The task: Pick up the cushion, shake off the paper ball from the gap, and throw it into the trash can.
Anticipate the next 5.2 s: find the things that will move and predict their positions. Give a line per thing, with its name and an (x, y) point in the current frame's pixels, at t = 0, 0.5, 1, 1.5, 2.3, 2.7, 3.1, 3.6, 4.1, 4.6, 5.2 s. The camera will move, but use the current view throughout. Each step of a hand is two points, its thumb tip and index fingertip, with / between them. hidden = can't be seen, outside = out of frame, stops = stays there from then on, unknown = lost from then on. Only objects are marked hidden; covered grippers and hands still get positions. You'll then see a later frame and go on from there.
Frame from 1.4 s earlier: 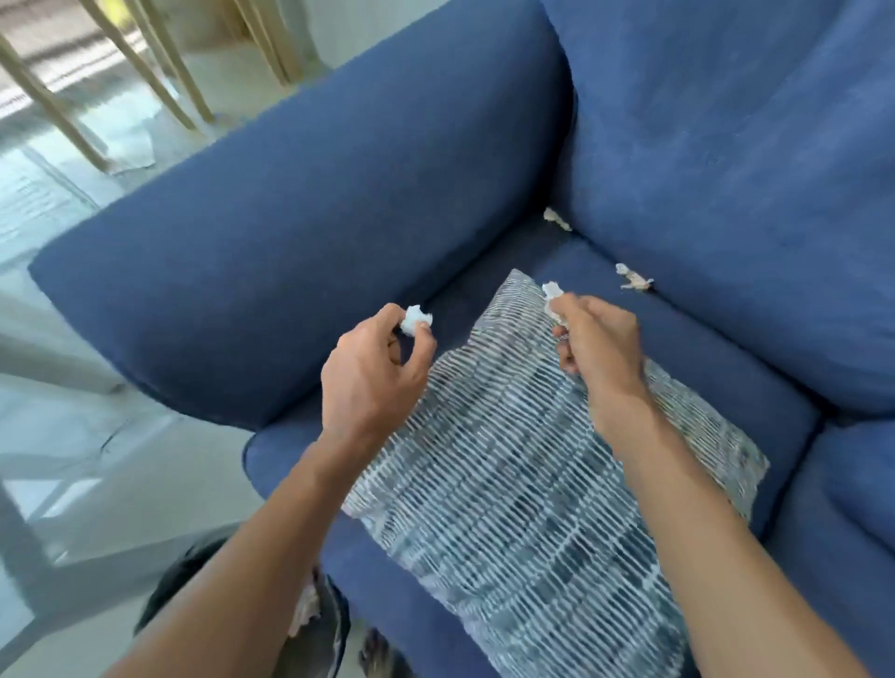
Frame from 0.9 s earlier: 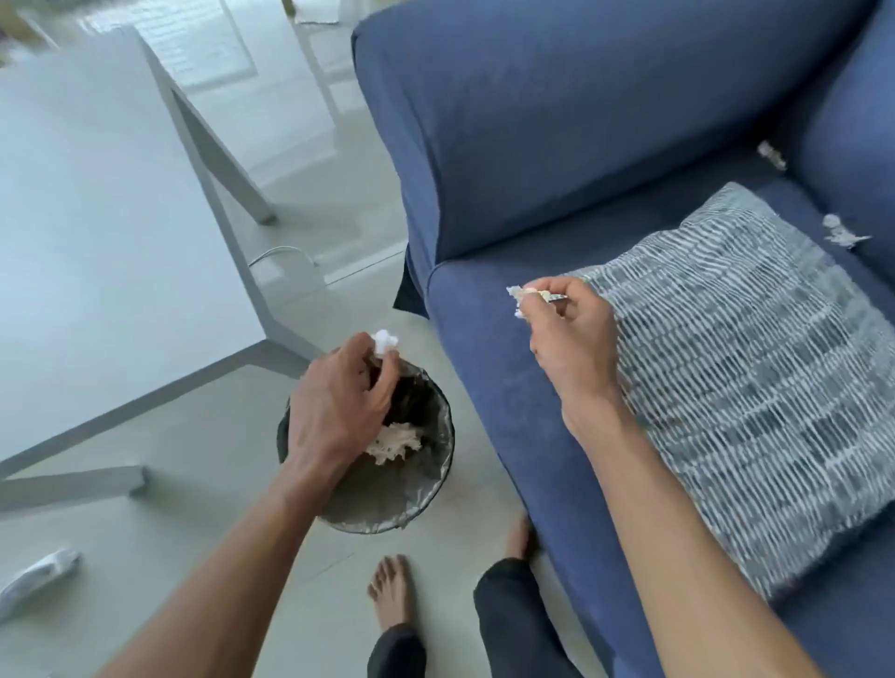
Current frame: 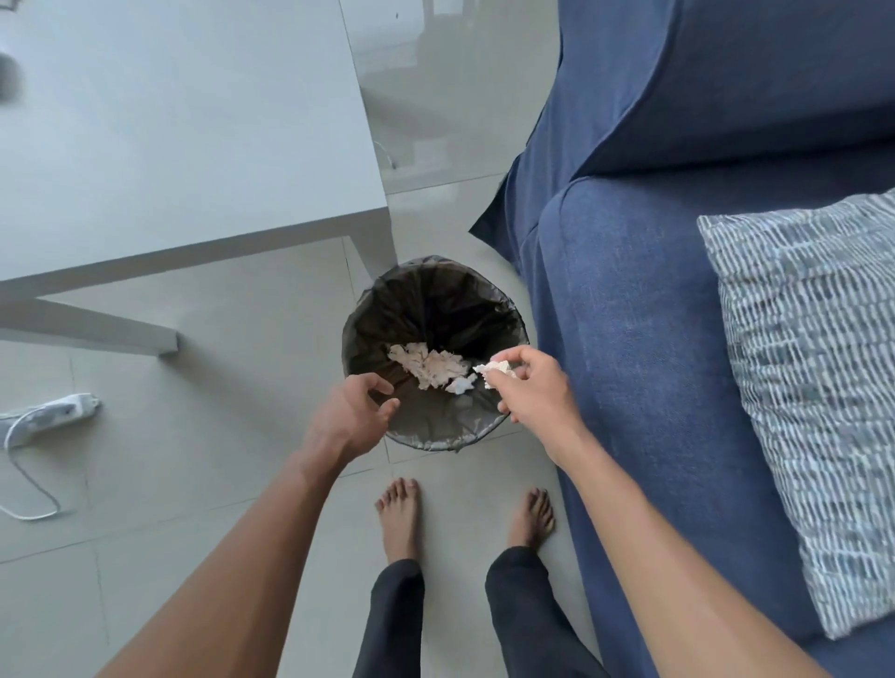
crumpled paper scrap: (496, 369) (467, 362) hidden hidden hidden hidden hidden hidden hidden hidden hidden
crumpled paper scrap: outside outside outside outside outside outside outside outside outside outside (482, 311)
crumpled paper scrap: outside outside outside outside outside outside outside outside outside outside (720, 241)
left hand: (395, 396)/(388, 391) (369, 398)/(366, 399) (392, 364)/(390, 366) (726, 209)/(706, 145) outside outside outside outside outside outside (502, 310)/(489, 300)
right hand: (488, 372)/(490, 365) (471, 369)/(480, 353) (488, 351)/(494, 332) outside outside outside outside outside outside outside (718, 227)/(708, 229)

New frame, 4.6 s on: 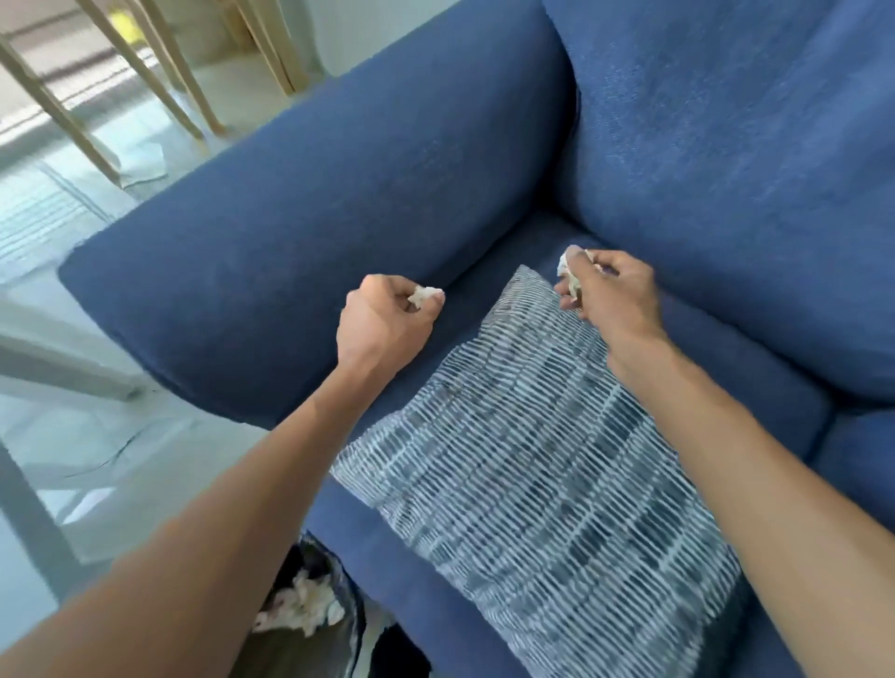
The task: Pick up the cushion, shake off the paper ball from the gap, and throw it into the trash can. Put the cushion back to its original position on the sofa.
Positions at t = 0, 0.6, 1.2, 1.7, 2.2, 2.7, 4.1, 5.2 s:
crumpled paper scrap: (425, 295) (193, 664) outside hidden hidden hidden hidden hidden
crumpled paper scrap: (572, 270) (299, 533) (233, 673) outside hidden hidden hidden hidden
gray and white patterned cushion: (545, 482) (545, 482) (545, 482) (545, 482) (545, 482) (545, 482) (718, 297) (757, 231)
left hand: (438, 287)/(430, 303) (197, 666)/(200, 642) outside outside outside (242, 641)/(239, 603) (642, 222)/(628, 151) (655, 172)/(660, 99)
right hand: (577, 246)/(573, 259) (289, 523)/(285, 527) (215, 674)/(218, 670) outside outside (359, 606)/(366, 572) (863, 364)/outside (871, 275)/outside

